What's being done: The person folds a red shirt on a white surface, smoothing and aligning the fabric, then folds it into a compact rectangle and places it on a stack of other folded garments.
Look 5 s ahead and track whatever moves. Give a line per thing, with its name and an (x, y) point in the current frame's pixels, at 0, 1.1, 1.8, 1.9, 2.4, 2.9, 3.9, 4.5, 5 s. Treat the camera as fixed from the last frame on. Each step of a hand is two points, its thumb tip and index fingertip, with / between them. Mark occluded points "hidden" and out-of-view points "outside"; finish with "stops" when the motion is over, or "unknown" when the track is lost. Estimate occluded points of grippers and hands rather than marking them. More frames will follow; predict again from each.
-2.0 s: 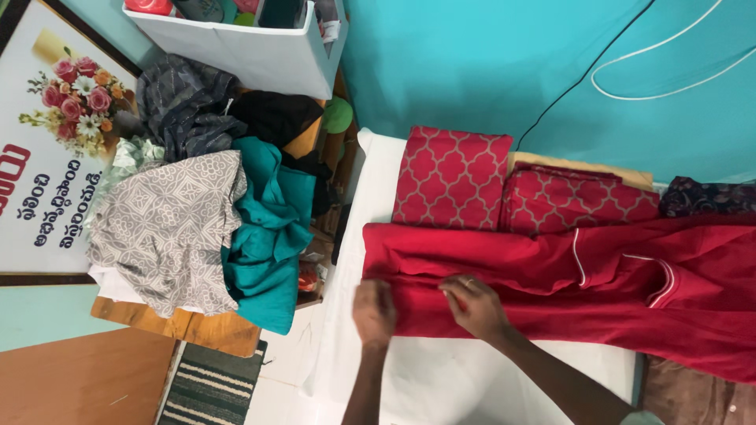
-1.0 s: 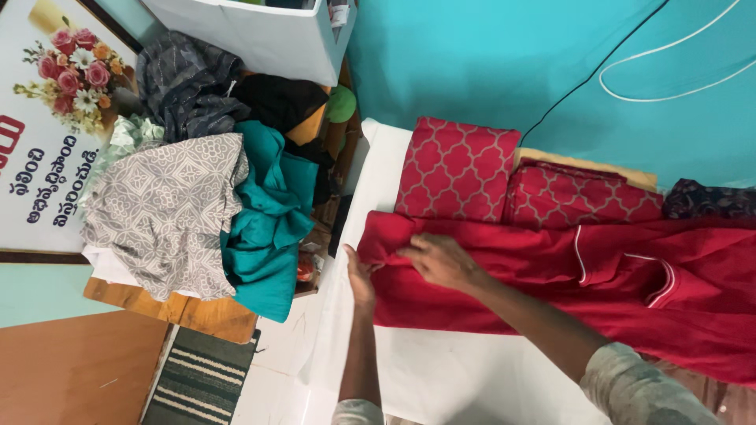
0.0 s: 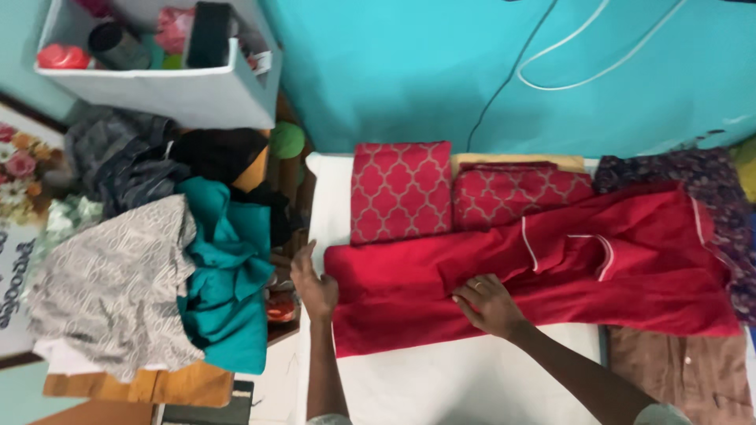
red polo shirt with white trim: (537, 274) (551, 268) (536, 265) (533, 265) (525, 264) stops
left hand: (324, 276)/(315, 248) (493, 270)/(487, 247) (567, 283)/(556, 277) (564, 284)/(553, 276) (540, 266)/(532, 259) (567, 295)/(552, 285) (542, 276)/(539, 288) (537, 269)/(535, 284) (545, 278)/(537, 285)
right hand: (459, 298)/(456, 291) (625, 253)/(641, 229) (613, 330)/(619, 309) (623, 322)/(628, 308) (732, 318)/outside (736, 304)/outside (728, 286)/(730, 272) (735, 272)/(741, 263) (726, 283)/(734, 273)

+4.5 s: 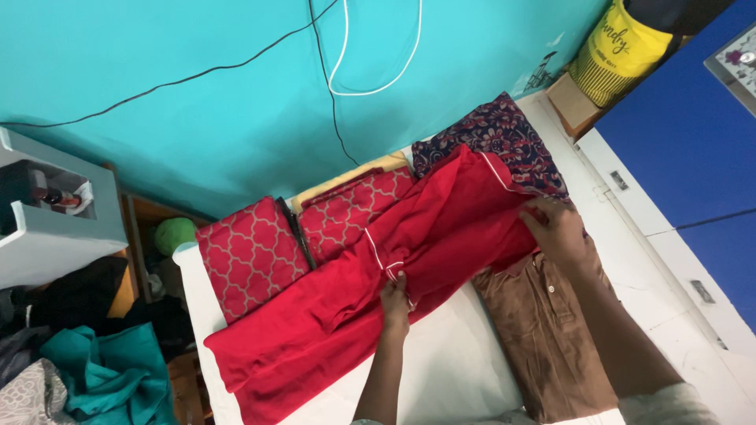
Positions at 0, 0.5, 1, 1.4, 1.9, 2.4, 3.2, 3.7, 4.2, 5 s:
left hand: (401, 272)/(404, 286) (403, 280)/(401, 289) (444, 295)/(449, 277) (430, 288)/(436, 276) (421, 287)/(417, 277) (394, 237)/(390, 248) (380, 226)/(379, 234) (399, 255)/(399, 265) (382, 240)/(387, 248) (423, 243)/(407, 220)
right hand: (525, 216)/(526, 206) (531, 224)/(533, 213) (531, 227)/(532, 214) (536, 223)/(534, 214) (525, 216)/(514, 206) (423, 290)/(414, 269) (404, 260)/(405, 249) (452, 188)/(458, 186) (460, 183)/(467, 183) (422, 216)/(428, 185)

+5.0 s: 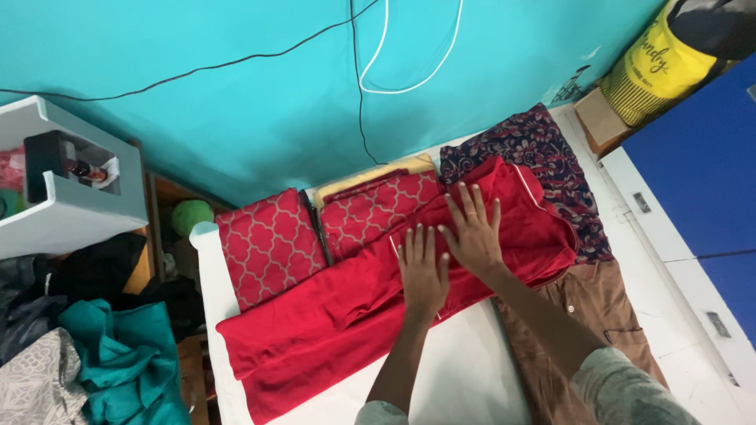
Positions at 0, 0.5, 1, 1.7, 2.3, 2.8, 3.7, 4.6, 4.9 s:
left hand: (443, 253)/(428, 228) (449, 264)/(435, 235) (465, 285)/(455, 247) (446, 263)/(432, 241) (405, 253)/(402, 259) (402, 274)/(400, 282) (400, 259)/(393, 269) (379, 244)/(374, 240) (393, 245)/(384, 262)
right hand: (443, 225)/(452, 194) (483, 209)/(492, 187) (534, 214)/(546, 199) (524, 187)/(531, 176) (495, 178)/(507, 188) (518, 194)/(523, 188) (516, 172)/(526, 173) (508, 165)/(522, 166) (492, 183)/(499, 170)

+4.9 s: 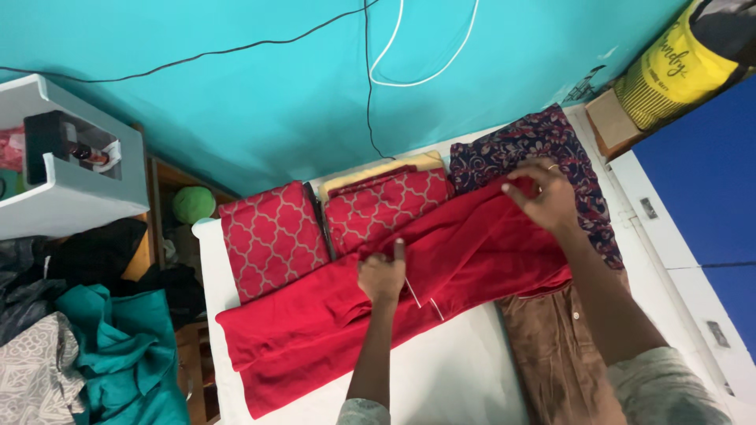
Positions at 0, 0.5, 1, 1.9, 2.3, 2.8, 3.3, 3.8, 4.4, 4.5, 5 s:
red polo shirt with white trim: (402, 277) (402, 276) (401, 275) (399, 283) (396, 291) stops
left hand: (399, 245)/(389, 261) (391, 239)/(389, 245) (393, 238)/(384, 245) (424, 262)/(411, 240) (483, 301)/(480, 290) (503, 299)/(493, 287) (487, 279)/(484, 279) (476, 292)/(473, 263) (457, 271)/(459, 250) (458, 271)/(460, 249) (464, 291)/(470, 270)
right hand: (506, 187)/(515, 174) (504, 189)/(511, 181) (500, 183)/(506, 176) (477, 207)/(484, 180) (560, 266)/(567, 246) (560, 259)/(560, 247) (557, 267)/(556, 252) (539, 259)/(530, 240) (536, 261)/(528, 243) (538, 260)/(529, 241) (552, 261)/(542, 241)

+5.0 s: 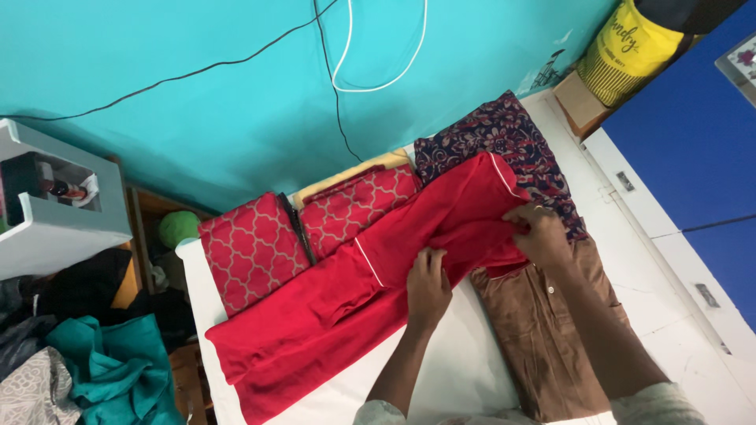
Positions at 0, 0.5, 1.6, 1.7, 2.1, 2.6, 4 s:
left hand: (440, 271)/(443, 250) (441, 301)/(443, 279) (411, 287)/(408, 282) (405, 279)/(398, 269) (381, 275)/(373, 273) (380, 269)/(381, 276) (415, 258)/(398, 236)
right hand: (520, 231)/(507, 214) (538, 216)/(534, 207) (533, 223)/(553, 213) (533, 222)/(555, 210) (463, 202)/(467, 190) (465, 169)/(475, 166) (421, 224)/(428, 187)

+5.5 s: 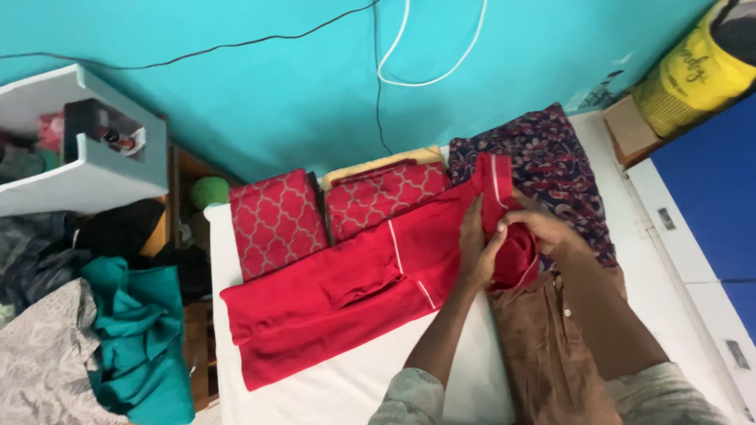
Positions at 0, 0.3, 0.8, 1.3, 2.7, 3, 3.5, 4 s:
red polo shirt with white trim: (396, 274) (358, 294) (331, 304) (323, 313) (376, 338) (387, 335) (417, 338) (410, 337)
left hand: (503, 225)/(476, 194) (433, 251)/(423, 221) (262, 329)/(282, 301) (270, 333)/(266, 330) (308, 337)/(298, 331) (322, 355)/(317, 353) (353, 367)/(336, 364) (377, 382)/(361, 368)
right hand: (504, 220)/(495, 189) (442, 249)/(435, 211) (292, 337)/(277, 296) (295, 341)/(288, 322) (456, 337)/(461, 316) (460, 333)/(473, 318) (494, 328)/(502, 312) (476, 330)/(481, 307)

